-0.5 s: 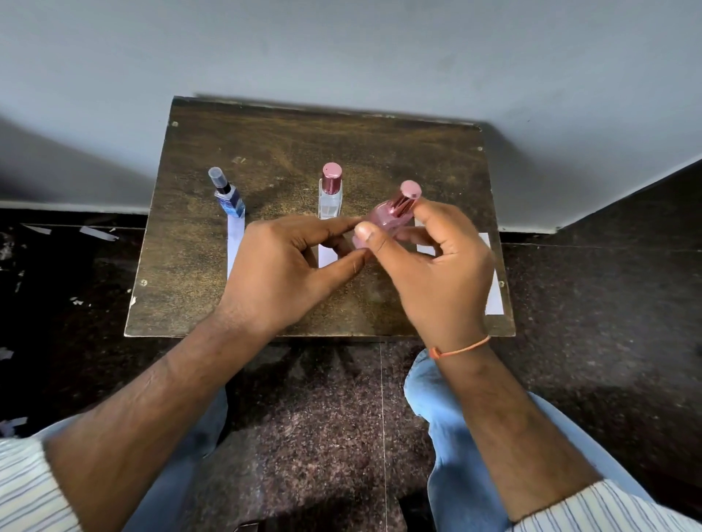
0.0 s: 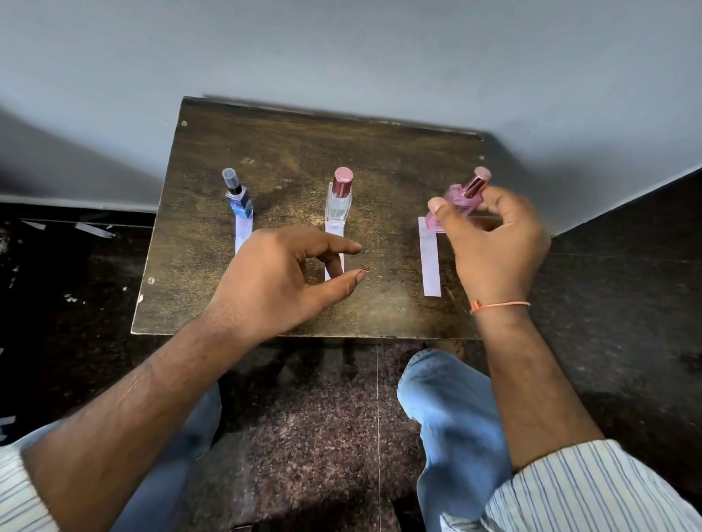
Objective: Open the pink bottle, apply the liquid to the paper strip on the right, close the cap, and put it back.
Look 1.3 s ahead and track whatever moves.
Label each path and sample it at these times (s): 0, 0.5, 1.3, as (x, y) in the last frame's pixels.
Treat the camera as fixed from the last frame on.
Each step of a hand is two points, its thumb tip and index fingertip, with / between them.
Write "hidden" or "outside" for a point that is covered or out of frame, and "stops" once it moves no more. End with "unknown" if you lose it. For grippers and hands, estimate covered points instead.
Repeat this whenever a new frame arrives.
pink perfume bottle: (458, 201) (446, 201) (442, 210)
left hand: (360, 274)/(358, 250) (350, 282)/(349, 259) (376, 285)/(376, 269)
right hand: (443, 191)/(463, 188) (426, 196)/(453, 191) (482, 252)/(487, 223)

